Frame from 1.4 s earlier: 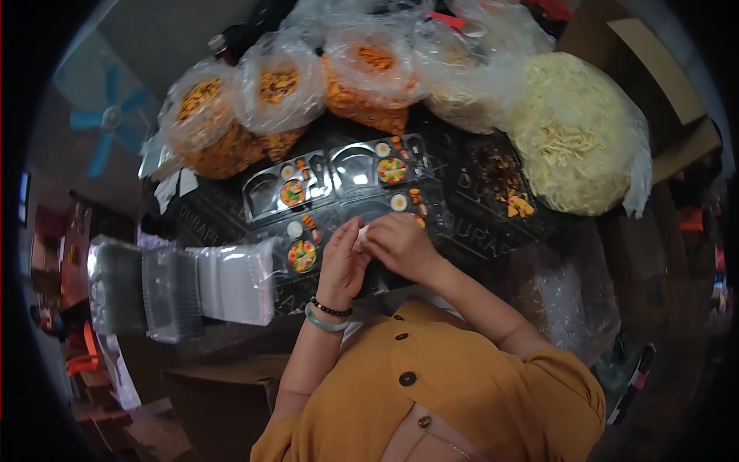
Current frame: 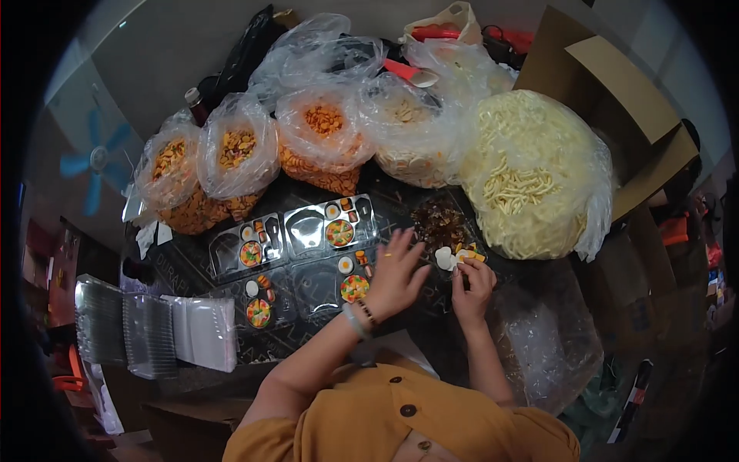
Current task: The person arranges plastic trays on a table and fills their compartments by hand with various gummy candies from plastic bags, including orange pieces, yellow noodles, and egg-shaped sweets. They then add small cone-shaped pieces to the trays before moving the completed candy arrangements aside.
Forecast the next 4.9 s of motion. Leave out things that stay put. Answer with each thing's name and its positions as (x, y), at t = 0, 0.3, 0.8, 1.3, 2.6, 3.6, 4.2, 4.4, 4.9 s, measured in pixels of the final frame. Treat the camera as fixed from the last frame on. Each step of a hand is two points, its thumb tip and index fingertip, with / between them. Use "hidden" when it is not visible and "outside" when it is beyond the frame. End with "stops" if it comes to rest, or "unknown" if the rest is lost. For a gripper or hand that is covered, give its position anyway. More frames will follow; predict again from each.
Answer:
pink cone candy: hidden hidden hidden hidden hidden (329, 218) (283, 222) (270, 223) (270, 221)
pink cone candy: hidden hidden hidden hidden hidden hidden (304, 232) (347, 203) (366, 202)
pale green cone candy: hidden hidden hidden hidden hidden (316, 245) (271, 256) (274, 267) (274, 272)
pale green cone candy: hidden hidden hidden hidden hidden (313, 227) (300, 243) (335, 217) (364, 218)
pale green cone candy: hidden hidden hidden hidden hidden (337, 223) (319, 240) (355, 217) (380, 209)
left hand: (426, 272)/(420, 244) (345, 268)/(322, 247) (326, 314)/(313, 292) unknown
right hand: (458, 270)/(462, 264) (479, 171)/(488, 156) (414, 97)/(412, 109) (447, 86)/(453, 86) (454, 83)/(463, 80) (320, 232)/(321, 214) (304, 250)/(303, 234) (339, 227)/(340, 210) (373, 220)/(376, 210)

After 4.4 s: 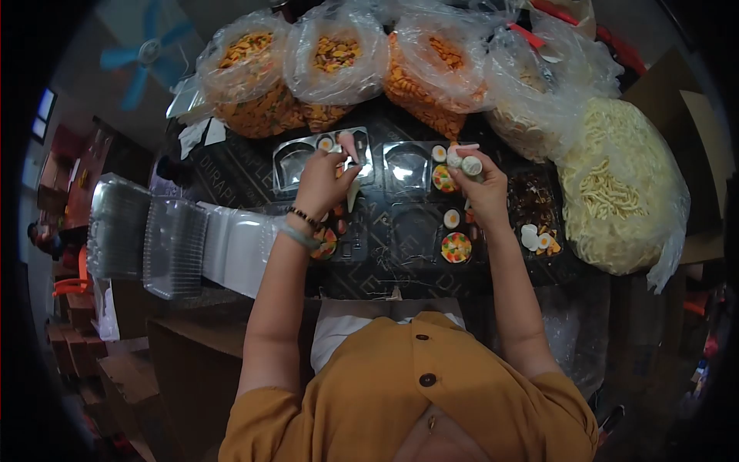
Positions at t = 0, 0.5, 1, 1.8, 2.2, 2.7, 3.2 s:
pink cone candy: (464, 149) (474, 153) (470, 163) stops
pale green cone candy: (352, 194) (352, 200) (352, 207) (357, 228) stops
pale green cone candy: (455, 161) (472, 169) (486, 228) (494, 229) stops
pale green cone candy: (471, 166) (488, 166) (494, 240) (496, 178) (563, 224) (558, 203) (544, 198)
left hand: (357, 167)/(344, 161) (357, 187)/(354, 179) (350, 206)/(349, 196) (352, 155)/(350, 135) (371, 155)/(361, 132) (489, 275)/(503, 248) (501, 277)/(513, 257)
right hand: (450, 172)/(456, 154) (477, 175)/(482, 165) (491, 244)/(496, 230) (486, 186)/(491, 182) (552, 224)/(556, 221) (558, 213)/(564, 203) (543, 207)/(546, 199)

